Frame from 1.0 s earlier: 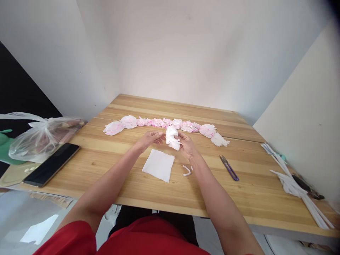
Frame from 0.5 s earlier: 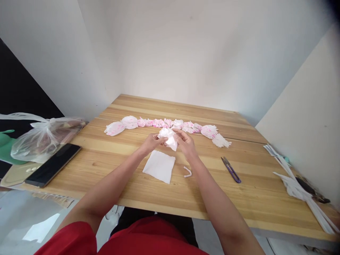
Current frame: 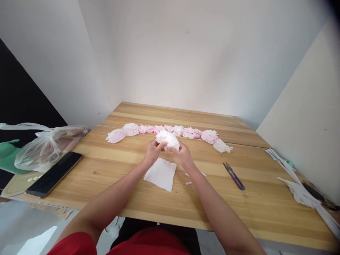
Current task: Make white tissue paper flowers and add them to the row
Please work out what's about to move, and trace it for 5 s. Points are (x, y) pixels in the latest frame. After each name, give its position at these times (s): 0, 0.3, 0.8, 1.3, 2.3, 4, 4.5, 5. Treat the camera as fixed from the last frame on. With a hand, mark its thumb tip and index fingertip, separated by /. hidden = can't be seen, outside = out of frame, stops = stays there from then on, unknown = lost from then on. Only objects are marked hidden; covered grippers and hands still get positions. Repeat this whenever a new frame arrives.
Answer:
white tissue paper flower: (167, 140) (170, 140) (163, 149) (165, 145) (167, 149) (168, 160) (182, 147) (178, 147)
left hand: (168, 141)/(164, 145) (172, 146)/(168, 148) (167, 153)/(163, 154) (161, 146)/(158, 148) (164, 149)/(165, 149) (173, 169)/(169, 166) (167, 154)/(165, 162) (167, 158)/(166, 162)
right hand: (167, 148)/(168, 145) (172, 145)/(175, 148) (166, 150)/(169, 154) (169, 147)/(169, 142) (164, 153)/(164, 143) (160, 156)/(154, 155) (184, 135)/(184, 149) (179, 138)/(178, 151)

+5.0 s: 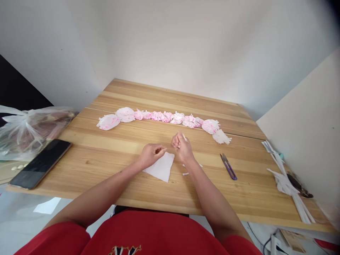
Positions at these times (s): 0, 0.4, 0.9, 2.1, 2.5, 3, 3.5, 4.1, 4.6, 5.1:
white tissue paper flower: (178, 140) (170, 143) (174, 120) (183, 115) (180, 114) (177, 115) (175, 113) (179, 111) stops
left hand: (165, 149)/(164, 153) (171, 148)/(170, 147) (172, 124)/(172, 124) (171, 109)/(170, 112) (180, 115)/(173, 109) (172, 112)/(171, 108) (167, 112)/(169, 105) (173, 108)/(174, 103) (177, 114)/(176, 104) (177, 113)/(174, 102)
right hand: (180, 131)/(178, 143) (172, 137)/(160, 140) (183, 119)/(177, 117) (191, 111)/(187, 108) (187, 113)/(184, 108) (186, 114)/(183, 109) (182, 118)/(189, 102) (182, 117)/(176, 113) (183, 118)/(177, 118) (185, 117)/(178, 117)

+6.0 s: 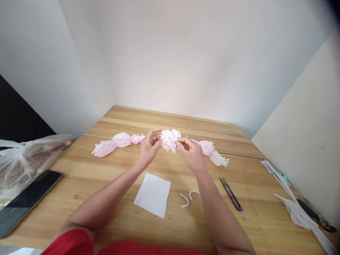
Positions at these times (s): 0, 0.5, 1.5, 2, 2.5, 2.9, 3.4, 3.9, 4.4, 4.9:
left hand: (163, 140)/(163, 132) (169, 143)/(166, 133) (170, 145)/(167, 132) (168, 144)/(168, 133) (166, 141)/(165, 133) (170, 144)/(175, 142) (166, 143)/(170, 142) (161, 141)/(166, 143) (162, 141)/(167, 143) (170, 143)/(173, 145)
right hand: (177, 143)/(175, 144) (174, 144)/(171, 145) (177, 143)/(174, 145) (176, 143)/(172, 143) (179, 141)/(174, 142) (179, 143)/(175, 142) (181, 141)/(181, 131) (181, 142)/(180, 131) (177, 145)/(176, 133) (177, 144)/(173, 135)

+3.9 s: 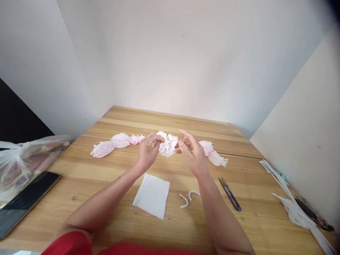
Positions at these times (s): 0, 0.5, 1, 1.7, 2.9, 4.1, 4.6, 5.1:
white tissue paper flower: (167, 144) (168, 143) (169, 143) (168, 142) (168, 140) (168, 140) (169, 147) (167, 171)
left hand: (160, 141)/(165, 143) (160, 141)/(165, 143) (169, 143)/(171, 145) (162, 140)/(159, 150) (163, 139)/(163, 149) (167, 143)/(168, 151) (162, 145)/(158, 156) (157, 167)/(153, 180)
right hand: (180, 142)/(178, 131) (175, 145)/(174, 133) (176, 144)/(172, 135) (178, 143)/(176, 133) (176, 143)/(174, 145) (173, 147)/(168, 144) (179, 152)/(177, 152) (178, 180)/(178, 160)

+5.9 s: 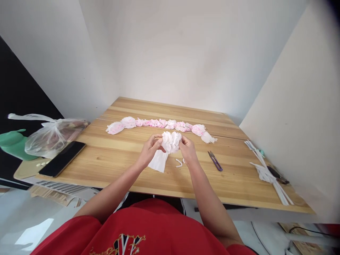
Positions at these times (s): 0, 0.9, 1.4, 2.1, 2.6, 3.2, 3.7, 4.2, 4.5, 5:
white tissue paper flower: (171, 142) (167, 136) (164, 139) (164, 142) (163, 142) (205, 133) (213, 148) stops
purple thread snips: (215, 161) (215, 161) (215, 161) (215, 161) (215, 161) (215, 161) (215, 161) (223, 174) (234, 176) (233, 175)
left hand: (162, 139)/(162, 137) (164, 135)/(168, 142) (162, 141)/(163, 144) (162, 144)/(162, 139) (162, 145)/(162, 144) stops
right hand: (176, 139)/(176, 142) (170, 137)/(169, 131) (169, 141)/(166, 134) (168, 142)/(169, 134) (163, 146)/(168, 133) (209, 136)/(209, 134) (217, 149)/(221, 150) (225, 179)/(228, 183) (226, 163)/(232, 157) (212, 141)/(216, 136)

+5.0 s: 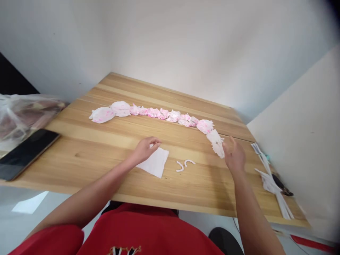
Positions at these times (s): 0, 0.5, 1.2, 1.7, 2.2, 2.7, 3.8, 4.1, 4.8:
square white tissue sheet: (154, 161) (154, 161) (169, 128) (156, 149) (156, 150) (156, 149) (153, 155) (161, 131) (158, 152)
left hand: (160, 143)/(161, 144) (151, 140)/(153, 139) (161, 125)/(160, 127) (144, 154)/(150, 146) (149, 158)/(155, 149) (148, 158)/(154, 149) (154, 147)/(160, 135) (147, 126)/(151, 126) (157, 154)/(159, 142)
right hand: (221, 143)/(227, 137) (173, 161)/(172, 153) (170, 134)/(171, 121) (170, 161)/(166, 152) (165, 159)/(163, 157) (166, 158)/(164, 156) (159, 145)/(158, 143) (171, 132)/(168, 131) (160, 155)/(159, 143)

